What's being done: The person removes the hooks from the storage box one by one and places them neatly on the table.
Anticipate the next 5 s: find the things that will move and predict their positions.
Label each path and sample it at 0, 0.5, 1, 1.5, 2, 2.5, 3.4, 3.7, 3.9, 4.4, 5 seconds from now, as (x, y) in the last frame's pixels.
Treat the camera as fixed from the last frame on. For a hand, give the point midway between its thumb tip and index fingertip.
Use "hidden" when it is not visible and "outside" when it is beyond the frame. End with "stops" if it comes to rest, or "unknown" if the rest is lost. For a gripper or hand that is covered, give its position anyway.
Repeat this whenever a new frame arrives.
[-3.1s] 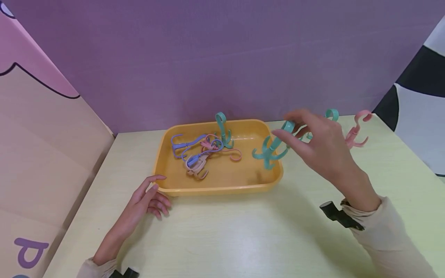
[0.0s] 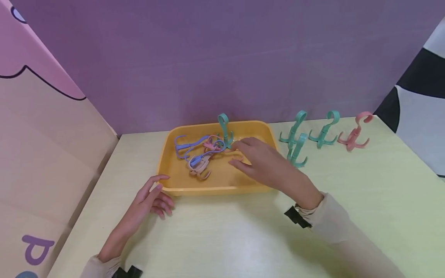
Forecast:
blue plastic hook: (202, 156) (202, 156) (202, 156) (202, 156) (195, 155) (201, 153) (205, 162) (209, 173) (210, 169) (215, 166) (214, 166)
beige plastic hook: (203, 165) (203, 165) (203, 165) (203, 165) (198, 164) (202, 161) (198, 165) (198, 178) (198, 177) (207, 177) (212, 176)
pink plastic hook: (216, 149) (216, 149) (216, 148) (216, 147) (215, 144) (220, 137) (219, 151) (224, 163) (224, 159) (224, 153) (227, 149)
right hand: (239, 157) (239, 155) (235, 160) (234, 158) (227, 151) (227, 140) (227, 148) (228, 147) (229, 144) (227, 144) (232, 143)

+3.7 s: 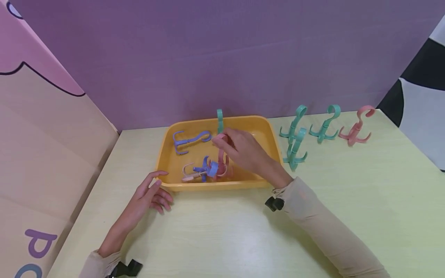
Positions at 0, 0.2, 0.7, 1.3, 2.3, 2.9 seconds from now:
beige plastic hook: (196, 175) (196, 174) (205, 173) (210, 172) (206, 172) hidden
pink plastic hook: (222, 159) (221, 155) (221, 150) (225, 145) (226, 151) hidden
right hand: (226, 143) (227, 140) (225, 140) (231, 139) (236, 137) unknown

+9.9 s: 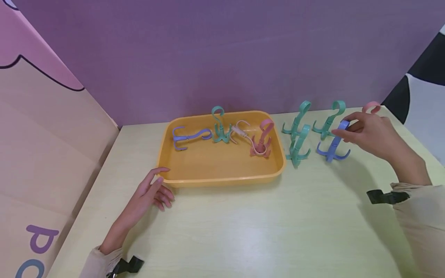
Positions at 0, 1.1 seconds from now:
blue plastic hook: (335, 144) (325, 156)
right hand: (340, 129) (304, 118)

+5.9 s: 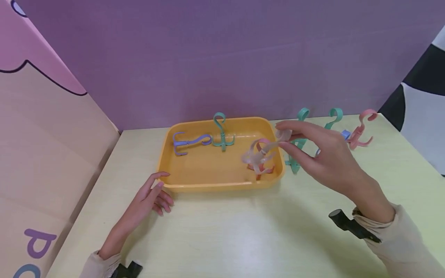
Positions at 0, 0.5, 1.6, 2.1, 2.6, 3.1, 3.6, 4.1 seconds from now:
beige plastic hook: (264, 152) (286, 135) (375, 120) (367, 141) (364, 146) (363, 143) stops
right hand: (283, 139) (312, 121) (391, 95) (378, 122) (378, 129) (361, 117) (301, 125) (268, 147)

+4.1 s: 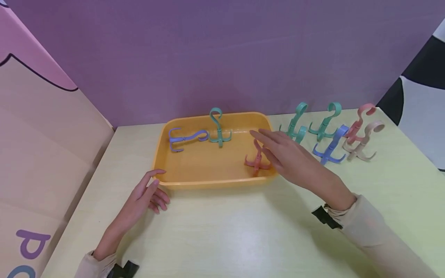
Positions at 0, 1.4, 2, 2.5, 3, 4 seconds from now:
pink plastic hook: (259, 156) (262, 156) (271, 152) (281, 152) (291, 157) hidden
right hand: (265, 144) (272, 148) (282, 144) (291, 142) (299, 147) unknown

